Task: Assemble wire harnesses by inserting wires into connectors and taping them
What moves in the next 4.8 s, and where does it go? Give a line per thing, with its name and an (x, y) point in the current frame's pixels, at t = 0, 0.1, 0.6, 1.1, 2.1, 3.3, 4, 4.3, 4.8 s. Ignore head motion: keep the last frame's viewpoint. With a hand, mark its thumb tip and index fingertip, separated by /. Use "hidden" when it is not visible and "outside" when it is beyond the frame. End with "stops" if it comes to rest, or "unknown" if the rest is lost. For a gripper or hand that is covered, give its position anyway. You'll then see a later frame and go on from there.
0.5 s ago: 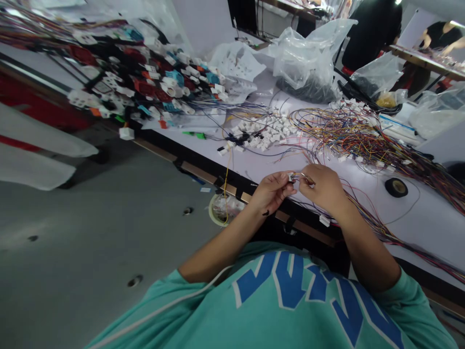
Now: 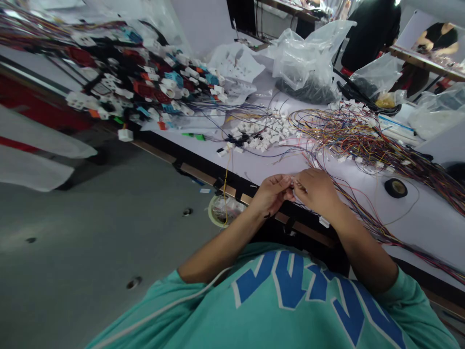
left hand: (295, 178)/(294, 186) (295, 178)/(292, 187) (295, 179)/(293, 187) (296, 180)/(295, 182) (293, 187)/(298, 183) (293, 183)/(295, 176) stops
right hand: (295, 183)/(294, 189) (294, 183)/(293, 189) (296, 182)/(296, 190) (297, 181)/(298, 189) (307, 178)/(307, 174) (308, 176)/(311, 182) (306, 182)/(305, 188) (302, 185)/(303, 191) (302, 181)/(307, 189)

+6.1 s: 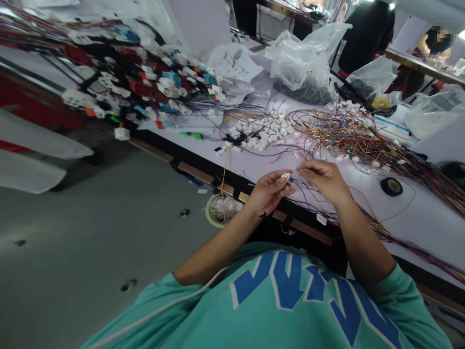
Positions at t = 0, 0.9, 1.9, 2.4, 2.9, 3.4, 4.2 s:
right hand: (297, 173)/(296, 173) (305, 183)/(306, 188) (307, 186)/(306, 191) (306, 188)/(307, 192) (308, 187)/(310, 191) (301, 186)/(300, 189) (295, 181)/(295, 185)

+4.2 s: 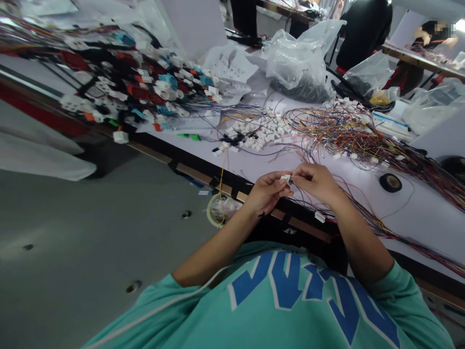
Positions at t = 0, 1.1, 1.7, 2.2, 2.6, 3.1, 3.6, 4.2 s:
small white connector: (286, 178) (283, 171) (282, 147) (282, 150) (273, 172) (268, 182) (269, 183) hidden
bundle of purple, yellow and blue wires: (302, 180) (304, 181) (309, 165) (320, 173) (308, 193) (304, 195) (313, 199) (313, 199)
bundle of red and dark wires: hidden hidden hidden (340, 186) (340, 186) (333, 183) (335, 179) (331, 179)
left hand: (290, 184)/(291, 175) (290, 173)/(289, 166) (289, 150)/(288, 144) (290, 149)/(287, 146) (278, 177)/(276, 170) (272, 188)/(274, 183) (270, 173)/(273, 168) (318, 167)/(311, 173)
right hand: (293, 179)/(293, 183) (301, 168)/(298, 160) (317, 185)/(319, 190) (340, 205)/(349, 211) (342, 216)/(340, 217) (344, 199)/(343, 191) (349, 193)/(346, 196) (346, 193)/(339, 194)

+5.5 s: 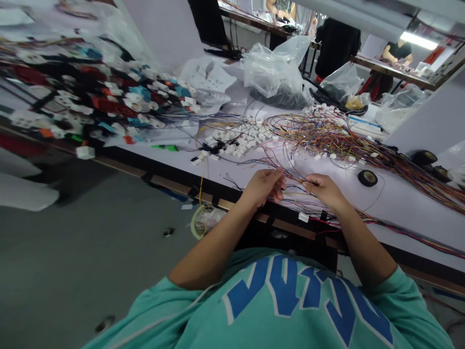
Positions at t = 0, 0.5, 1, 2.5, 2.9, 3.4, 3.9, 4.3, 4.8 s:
bundle of red and dark wires: (294, 177) (305, 184) (307, 182) (313, 188) (307, 185) (304, 185) (315, 189) (304, 184) (334, 198)
single thin red wire: (382, 188) (336, 168) (337, 175) (352, 191) (349, 186) (366, 194) (371, 193) (357, 189) (338, 191)
left hand: (286, 169)/(284, 182) (288, 165)/(287, 176) (291, 160)/(287, 172) (282, 163)/(289, 171) (279, 168)/(273, 158) (342, 206)/(343, 207) (353, 207)/(350, 208) (346, 200)/(347, 197) (332, 189)/(324, 190)
right hand: (302, 184)/(307, 192) (320, 174)/(315, 173) (318, 186)/(312, 180) (352, 210)/(340, 211) (349, 193)/(343, 194) (364, 173)/(364, 175) (379, 174)/(382, 177) (362, 176)/(367, 179) (342, 200)/(340, 200)

